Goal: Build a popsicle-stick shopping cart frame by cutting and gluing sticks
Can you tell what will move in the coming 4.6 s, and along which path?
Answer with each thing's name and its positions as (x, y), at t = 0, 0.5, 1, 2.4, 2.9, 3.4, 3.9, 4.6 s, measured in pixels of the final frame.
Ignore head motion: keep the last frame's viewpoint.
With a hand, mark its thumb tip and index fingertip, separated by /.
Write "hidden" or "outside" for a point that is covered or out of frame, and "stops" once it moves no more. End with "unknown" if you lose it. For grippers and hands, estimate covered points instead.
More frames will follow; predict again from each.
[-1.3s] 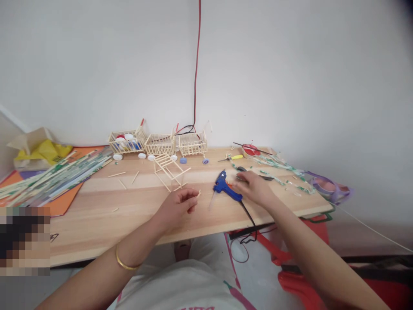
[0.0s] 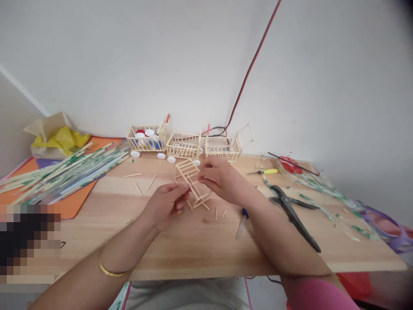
right hand: (202, 178)/(202, 183) (199, 179)/(198, 183) (207, 167)/(208, 173) (196, 169)/(202, 182) (194, 179)/(200, 184) (193, 178)/(200, 184) (197, 180)/(203, 184) (198, 178)/(199, 179)

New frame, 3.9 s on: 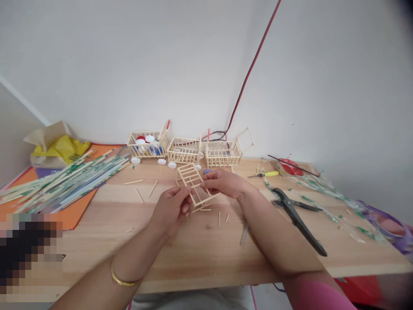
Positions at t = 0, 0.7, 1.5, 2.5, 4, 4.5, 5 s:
blue hot glue gun: (249, 217) (249, 217) (249, 217) (321, 245) (310, 277) (305, 288) (302, 282)
short wooden stick: (197, 186) (194, 186) (205, 208) (244, 233) (253, 239) (250, 248) (255, 250)
left hand: (195, 186)/(194, 194) (194, 187)/(194, 194) (200, 214)/(202, 211) (242, 236)/(241, 235) (252, 248)/(249, 246) (252, 238)/(248, 244) (259, 243)/(251, 247)
right hand: (200, 186)/(206, 189) (201, 184)/(201, 185) (214, 211)/(209, 212) (304, 254)/(294, 245) (301, 301)/(303, 297) outside outside

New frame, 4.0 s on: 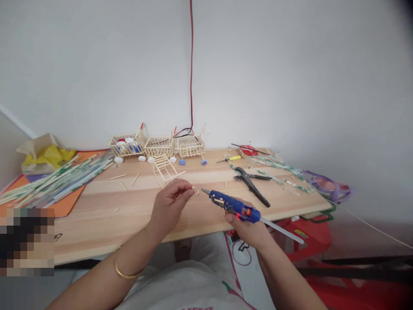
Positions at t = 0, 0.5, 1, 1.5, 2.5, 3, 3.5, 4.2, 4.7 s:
blue hot glue gun: (235, 206) (231, 212) (231, 211) (223, 184) (211, 172) (202, 164) stops
short wooden stick: (195, 187) (191, 189) (193, 190) (188, 188) (188, 181) (163, 165) (160, 167) stops
left hand: (194, 191)/(193, 192) (191, 183)/(190, 188) (194, 184)/(191, 189) (189, 183)/(183, 189) (184, 193)/(184, 201) (158, 171)/(156, 174) (159, 171)/(161, 174) (160, 171)/(160, 171) (160, 170)/(160, 171)
right hand: (222, 214)/(229, 217) (217, 221)/(228, 224) (218, 221)/(229, 223) (227, 192)/(232, 183) (193, 181)/(188, 182) (167, 163)/(169, 166) (162, 166)/(163, 170) stops

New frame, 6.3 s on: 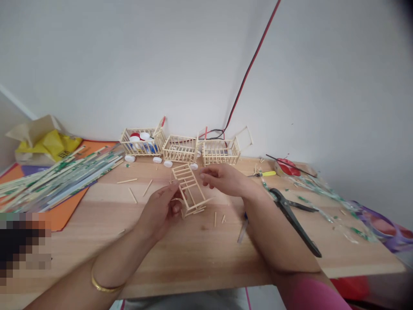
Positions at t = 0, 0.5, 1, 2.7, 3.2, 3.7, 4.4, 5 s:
short wooden stick: (148, 188) (148, 188) (148, 188) (148, 188) (148, 188) (159, 185) (176, 182) (178, 185)
left hand: (181, 183)/(184, 192) (180, 185)/(180, 197) (183, 190)/(181, 198) (161, 178)/(161, 191) unknown
right hand: (202, 178)/(204, 184) (196, 177)/(196, 168) (184, 188)/(185, 168) (212, 161)/(210, 153) (227, 168)/(235, 183) (244, 185)/(245, 193) (198, 192)/(189, 182) (206, 183)/(205, 187)

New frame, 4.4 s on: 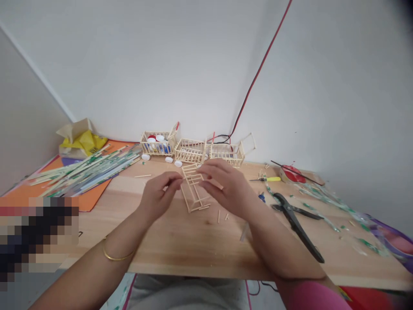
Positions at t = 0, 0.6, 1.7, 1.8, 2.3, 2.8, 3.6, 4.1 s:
short wooden stick: (185, 178) (187, 181) (197, 188) (197, 188) (197, 188) (182, 179) (215, 213) (218, 226)
left hand: (178, 180)/(181, 182) (183, 184)/(184, 183) (193, 188)/(191, 193) (193, 188)/(191, 193) (193, 189)/(190, 193) (184, 181)/(182, 188) (212, 222)/(217, 226) (219, 234)/(220, 238)
right hand: (205, 182)/(198, 174) (212, 179)/(211, 182) (207, 183)/(207, 188) (208, 183)/(207, 187) (212, 184)/(209, 187) (216, 184)/(215, 187) (235, 216)/(233, 211) (293, 228)/(292, 218)

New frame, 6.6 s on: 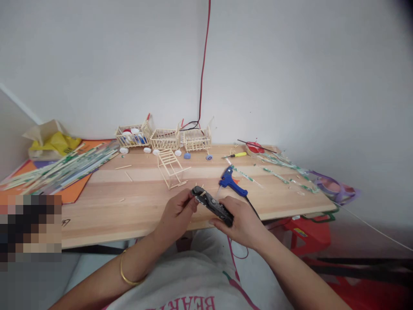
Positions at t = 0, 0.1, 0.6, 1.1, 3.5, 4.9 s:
black cutting pliers: (212, 203) (213, 204) (216, 198) (225, 189) (254, 171) (254, 171)
blue hot glue gun: (228, 179) (228, 179) (228, 179) (228, 179) (255, 183) (249, 197)
short wooden stick: (199, 195) (200, 195) (202, 193) (212, 186) hidden hidden
left hand: (198, 199)/(198, 208) (198, 199)/(197, 211) (203, 195)/(203, 205) (213, 187)/(211, 196) (218, 200)/(215, 202) (210, 192)/(209, 193)
right hand: (214, 221)/(216, 211) (214, 220)/(218, 214) (219, 209)/(226, 206) (228, 198)/(236, 197) (241, 193)/(237, 189) (235, 210)/(242, 207)

